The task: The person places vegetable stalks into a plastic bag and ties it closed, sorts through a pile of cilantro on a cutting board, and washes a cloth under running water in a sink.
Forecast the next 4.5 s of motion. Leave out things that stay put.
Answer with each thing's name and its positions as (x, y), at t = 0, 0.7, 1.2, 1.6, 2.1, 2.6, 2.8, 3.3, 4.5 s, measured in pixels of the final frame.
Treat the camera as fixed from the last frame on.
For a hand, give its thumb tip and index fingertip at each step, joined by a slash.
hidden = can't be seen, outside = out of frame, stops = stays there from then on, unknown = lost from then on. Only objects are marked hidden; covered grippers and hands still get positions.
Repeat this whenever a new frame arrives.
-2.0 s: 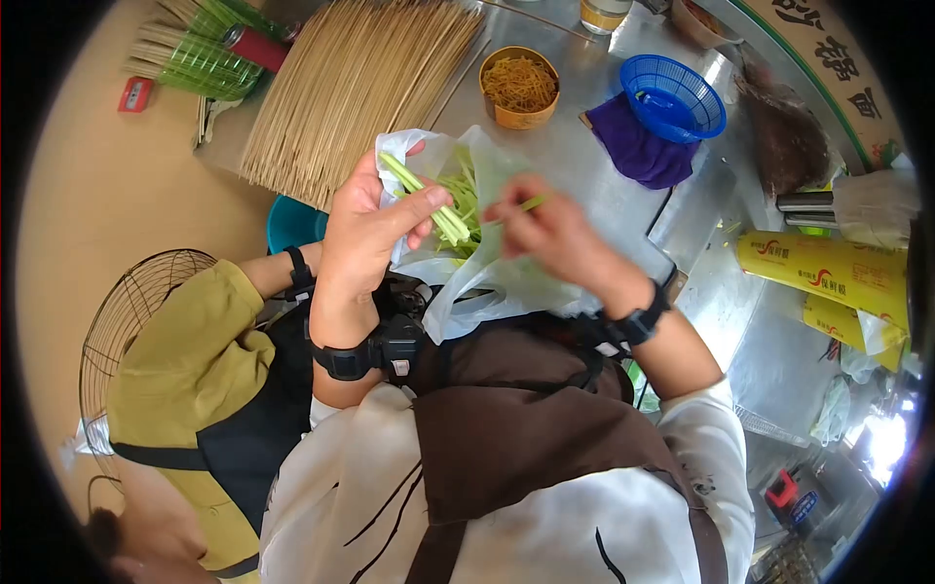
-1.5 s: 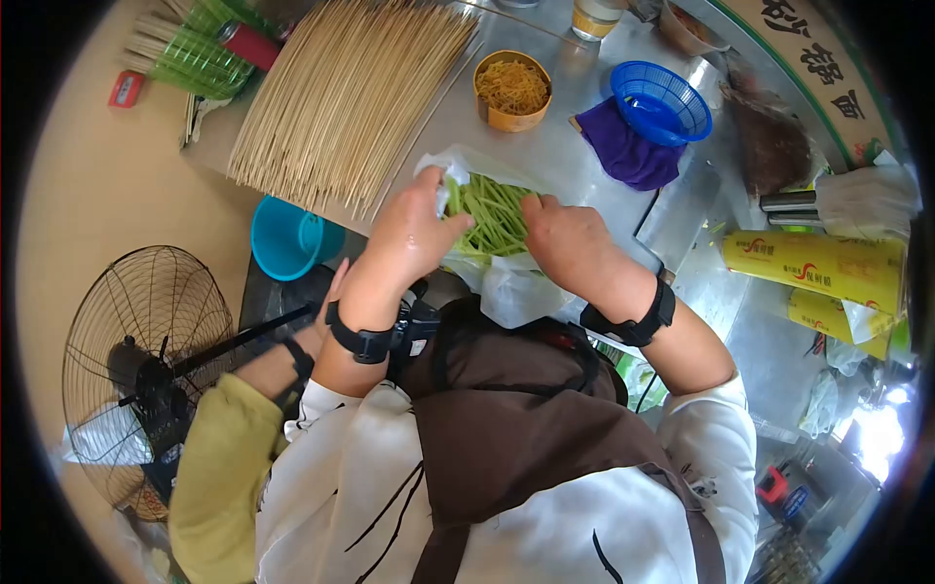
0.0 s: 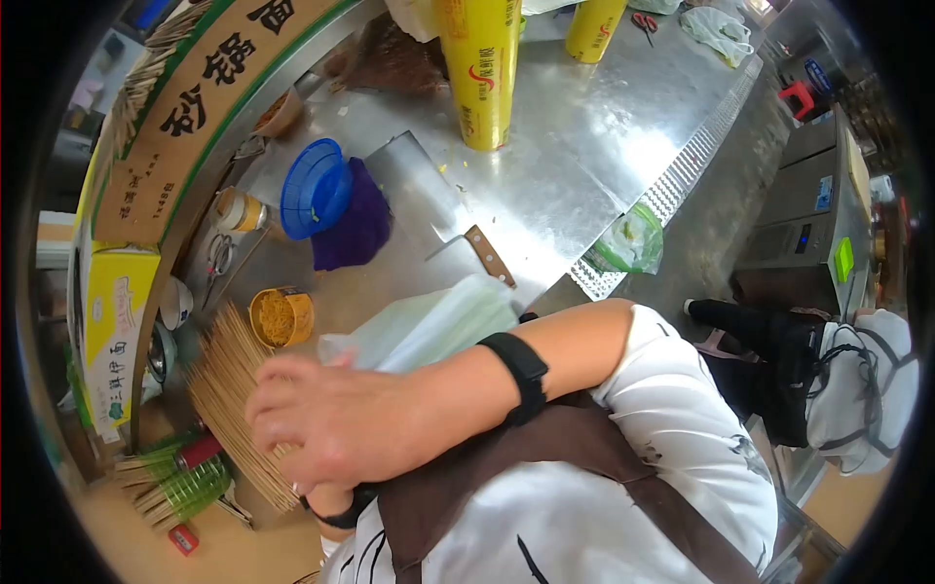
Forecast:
translucent white plastic bag: (427, 327) (404, 338) (422, 333) (466, 318) (526, 263) (566, 262) (570, 273) (594, 266) (723, 432)
left hand: (383, 437)/(335, 382) (387, 389)/(400, 388) (415, 407)/(421, 401) (482, 368)/(485, 357) (490, 284)/(458, 311) (596, 238)/(557, 251) (593, 232)/(560, 246) (745, 343)/(725, 323) (771, 487)/(766, 484)
right hand: (329, 483)/(320, 463) (409, 391)/(404, 384) (422, 366)/(390, 352) (499, 326)/(461, 319) (682, 201)/(681, 197) (729, 255)/(711, 268) (730, 251)/(719, 263) (670, 322)/(667, 300) (778, 501)/(790, 509)

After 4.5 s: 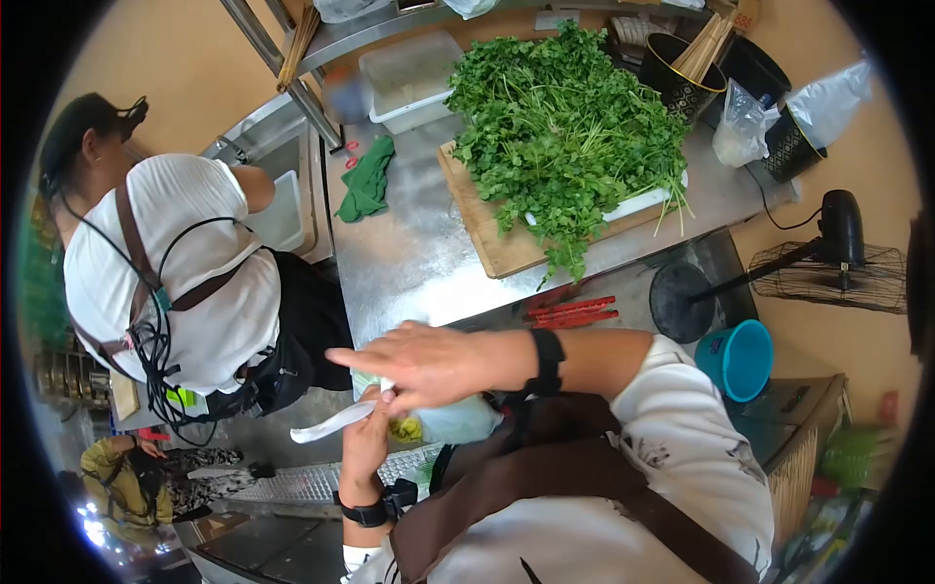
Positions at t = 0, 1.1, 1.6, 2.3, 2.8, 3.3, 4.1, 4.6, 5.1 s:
translucent white plastic bag: (431, 413) (422, 282) (422, 278) (421, 253) stops
white cloth: hidden (411, 81) (411, 81) (411, 81) (431, 89) (417, 88) (349, 90) (288, 157) (300, 175)
left hand: (393, 396)/(397, 387) (414, 218)/(406, 207) (383, 227)/(374, 227) (399, 114)/(401, 97) (426, 103)/(420, 84) (411, 77)/(410, 80) (334, 86)/(336, 86) (265, 154)/(278, 149) (309, 171)/(297, 174)
right hand: (391, 403)/(350, 354) (431, 208)/(427, 205) (432, 224)/(426, 222) (586, 137)/(584, 115) (621, 151)/(624, 143) (625, 143)/(623, 135) (528, 100)/(526, 98) (517, 104)/(516, 105) (507, 121)/(506, 119)

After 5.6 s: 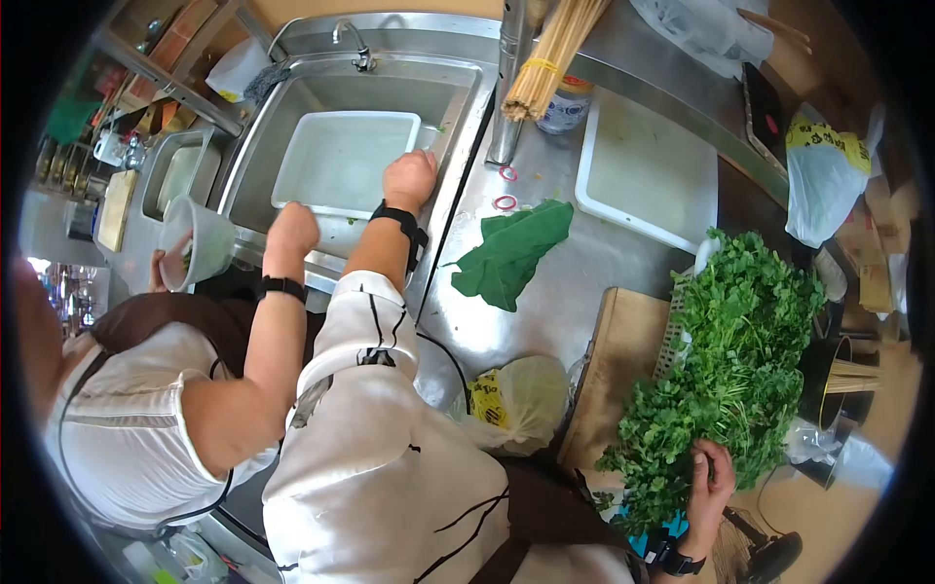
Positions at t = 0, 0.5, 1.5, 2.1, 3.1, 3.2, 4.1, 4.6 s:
white cloth: (425, 155) (451, 185) (444, 205) stops
pile of cilantro: (723, 372) (723, 372) (712, 397) (731, 400) (716, 411) (719, 414) (737, 482) (721, 429)
left hand: (433, 151)/(421, 161) (473, 188)/(442, 165) (646, 431)/(692, 409) (667, 449)/(693, 400) (683, 388)/(680, 386) (682, 387)/(683, 383) (687, 482)/(711, 448) (673, 419)/(673, 391)
right hand: (701, 453)/(701, 443) (717, 465)/(719, 456) (670, 507)/(724, 465) (694, 464)/(716, 440) (737, 462)/(750, 452) (739, 478)/(752, 469) (729, 527)/(741, 523) (717, 486)/(746, 465)

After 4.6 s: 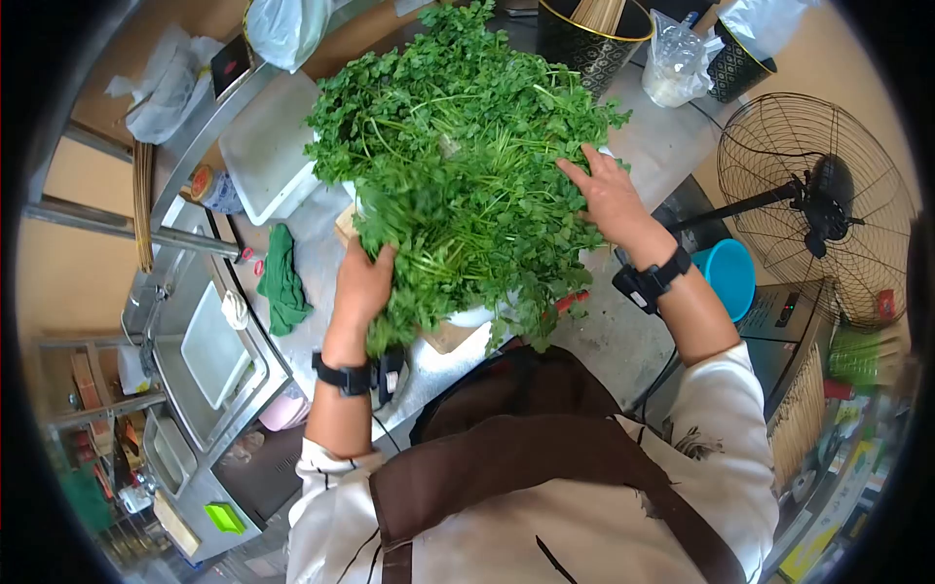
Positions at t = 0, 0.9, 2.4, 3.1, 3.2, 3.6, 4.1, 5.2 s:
pile of cilantro: (467, 182) (464, 171) (461, 163) (445, 162) (445, 162) (456, 167) (470, 171) (464, 178)
left hand: (389, 241)/(370, 228) (371, 271)/(340, 245) (336, 323)/(319, 311) (335, 317)/(318, 304) (337, 315)/(320, 300) (333, 331)/(318, 315) (329, 338)/(314, 324) (317, 350)/(302, 336)
right hand: (586, 206)/(569, 158) (564, 94)/(568, 59) (493, 22)/(480, 5) (487, 16)/(481, 8) (410, 79)/(413, 55) (370, 130)/(365, 113) (460, 144)/(454, 128) (357, 129)/(367, 126)

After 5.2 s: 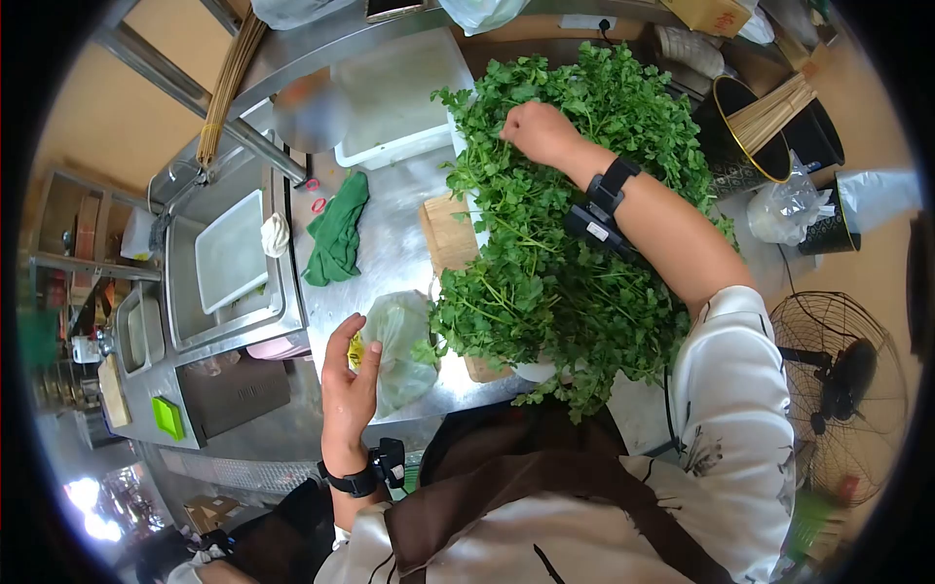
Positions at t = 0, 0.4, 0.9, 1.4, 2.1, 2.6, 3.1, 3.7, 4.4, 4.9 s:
pile of cilantro: (573, 226) (578, 225) (578, 225) (578, 225) (578, 225) (578, 225) (581, 223) (595, 215) (590, 220) (577, 214)
small cilantro sprig: hidden (522, 123) (535, 131) (574, 150) (513, 352) (411, 306) (336, 317) (379, 275) (423, 236) (309, 437)
left hand: (372, 343)/(358, 319) (371, 337)/(356, 310) (376, 345)/(360, 320) (409, 315)/(394, 276) (506, 349)/(515, 327) (393, 301)/(408, 290) (341, 315)/(352, 308) (521, 254)/(490, 217) (441, 249)/(446, 241) (307, 438)/(312, 433)
right hand: (505, 130)/(514, 132) (518, 115)/(529, 127) (532, 109)/(530, 114) (575, 118)/(568, 126) (545, 378)/(529, 332) (551, 408)/(536, 388) (551, 282)/(536, 261) (604, 202)/(605, 159) (601, 306)/(598, 274) (504, 466)/(498, 442)

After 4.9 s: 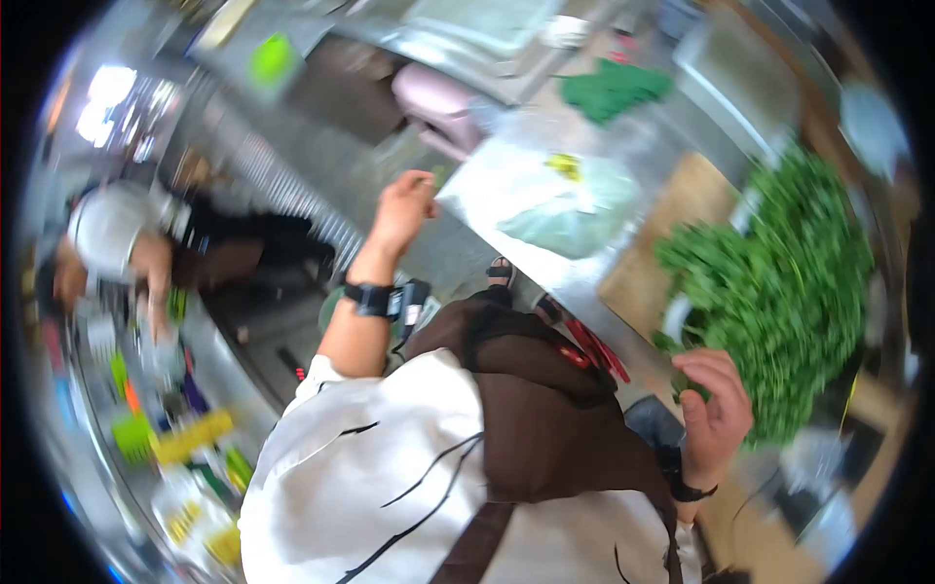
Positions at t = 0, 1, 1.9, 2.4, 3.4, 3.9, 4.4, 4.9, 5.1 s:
white cloth: (564, 31) (564, 31) (564, 38) outside outside outside outside outside outside
left hand: (433, 180)/(439, 182) (316, 312)/(320, 310) (330, 38)/(341, 38) outside outside outside outside outside outside
right hand: (687, 390)/(694, 367) (376, 241)/(382, 234) (560, 36)/(579, 21) outside outside outside outside outside outside

